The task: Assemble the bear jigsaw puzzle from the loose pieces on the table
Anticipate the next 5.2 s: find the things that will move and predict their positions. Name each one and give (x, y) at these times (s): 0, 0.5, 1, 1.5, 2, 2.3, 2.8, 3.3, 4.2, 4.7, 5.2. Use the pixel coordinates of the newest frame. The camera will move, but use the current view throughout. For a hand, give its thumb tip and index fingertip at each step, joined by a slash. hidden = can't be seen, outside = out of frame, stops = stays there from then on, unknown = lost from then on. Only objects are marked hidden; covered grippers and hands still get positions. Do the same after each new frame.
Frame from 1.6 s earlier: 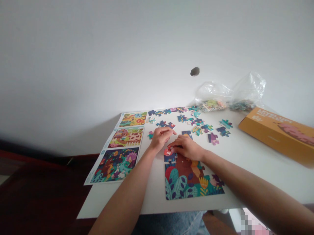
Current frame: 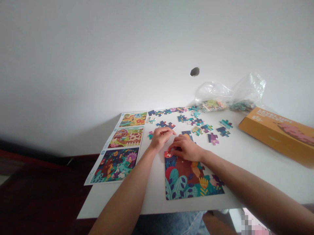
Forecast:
left hand: (172, 132)/(175, 135) (165, 140)/(164, 149) (170, 156)/(171, 161) (183, 185)/(178, 164) (192, 176)/(185, 155) (191, 169)/(187, 150) (192, 150)/(192, 136) (192, 151)/(191, 137) (192, 153)/(190, 138) (192, 152)/(191, 138) (191, 154)/(191, 141)
right hand: (170, 153)/(169, 152) (170, 153)/(169, 152) (173, 150)/(171, 148) (213, 166)/(206, 150) (200, 181)/(194, 159) (197, 178)/(192, 157) (197, 175)/(193, 154) (196, 174)/(193, 153) (197, 170)/(192, 152) (197, 157)/(191, 143) (174, 130)/(168, 124)

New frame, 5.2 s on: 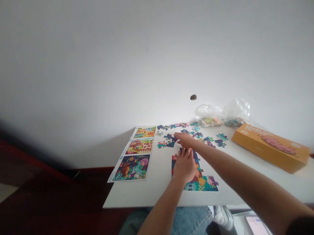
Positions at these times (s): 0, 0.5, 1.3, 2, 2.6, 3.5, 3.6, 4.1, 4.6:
dark purple puzzle piece with red patch: (175, 138) (177, 140) (176, 152) stops
left hand: (193, 160)/(193, 150) (193, 161)/(195, 152) (194, 164)/(195, 168) (193, 165)/(195, 168) (193, 165)/(195, 168) (178, 159)/(182, 152) (182, 159)/(184, 150) (188, 164)/(185, 152) (187, 164)/(185, 152)
right hand: (179, 141)/(174, 136) (178, 139)/(179, 137) (179, 150)/(180, 151) (180, 152)/(181, 152) (180, 152)/(179, 149) (185, 156)/(182, 147) (185, 162)/(181, 150) (188, 160)/(187, 149) (190, 159)/(189, 147)

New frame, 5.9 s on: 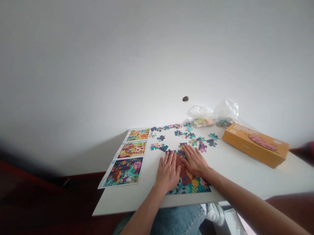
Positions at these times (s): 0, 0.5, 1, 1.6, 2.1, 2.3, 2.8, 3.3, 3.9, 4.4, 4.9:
left hand: (179, 166)/(176, 154) (179, 167)/(176, 154) (188, 165)/(183, 152) (185, 160)/(184, 148) (187, 160)/(183, 148) (187, 160)/(183, 149) (169, 153)/(168, 147) (166, 143)/(167, 139) (160, 145)/(164, 145) (159, 140)/(161, 138) (169, 144)/(172, 144)
right hand: (183, 159)/(184, 147) (185, 155)/(185, 144) (185, 154)/(186, 144) (186, 155)/(186, 145) (185, 151)/(185, 141) (185, 151)/(186, 141) (189, 148)/(186, 142) (196, 142)/(192, 139) (196, 140)/(196, 139) (195, 140)/(195, 137) (196, 140)/(195, 134)

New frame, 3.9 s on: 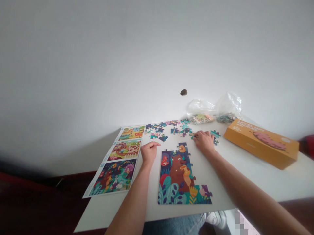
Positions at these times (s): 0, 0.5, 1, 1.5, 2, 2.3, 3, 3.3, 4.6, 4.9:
green and yellow puzzle piece: (194, 137) (194, 137) (193, 137) (190, 137) (179, 141) (177, 143) (178, 144) (192, 134) stops
left hand: (155, 144)/(160, 144) (154, 140)/(156, 137) (165, 145)/(168, 144) (173, 155)/(176, 153) (175, 151)/(175, 140) (173, 146)/(174, 142) (174, 147)/(176, 144) (178, 158)/(181, 153) (162, 146)/(167, 142) (165, 147)/(168, 148)
right hand: (196, 138)/(196, 137) (194, 138)/(195, 135) (195, 138)/(194, 132) (193, 136)/(193, 136) (182, 144)/(185, 144) (180, 149)/(182, 149) (183, 142)/(183, 147) (195, 136)/(194, 139) (179, 156)/(178, 147) (179, 156)/(178, 146)

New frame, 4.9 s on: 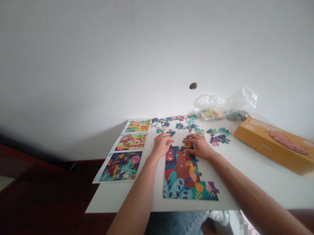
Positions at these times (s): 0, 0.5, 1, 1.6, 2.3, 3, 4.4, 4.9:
dark blue and teal edge puzzle piece: (171, 133) (171, 133) (171, 133) (171, 133) (170, 133) (177, 140) (179, 142) (180, 142)
left hand: (170, 142)/(173, 143) (169, 143)/(173, 145) (166, 141)/(173, 139) (170, 139)/(169, 135) (170, 137)/(169, 131) (174, 136)/(176, 135) (177, 144)/(182, 139) (176, 143)/(181, 142)
right hand: (184, 151)/(183, 142) (185, 151)/(184, 142) (198, 139)/(194, 135) (201, 138)/(198, 135) (198, 137)/(195, 134) (190, 140)/(185, 136) (188, 144)/(185, 136) (186, 145)/(183, 138)

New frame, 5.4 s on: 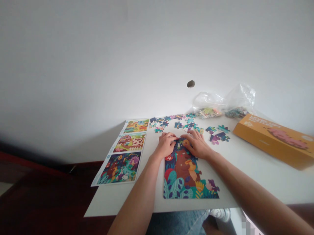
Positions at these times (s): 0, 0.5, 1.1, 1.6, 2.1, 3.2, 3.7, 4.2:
left hand: (174, 142)/(180, 140) (171, 138)/(173, 136) (175, 142)/(176, 138) (173, 136)/(176, 133) (175, 138)/(178, 136) stops

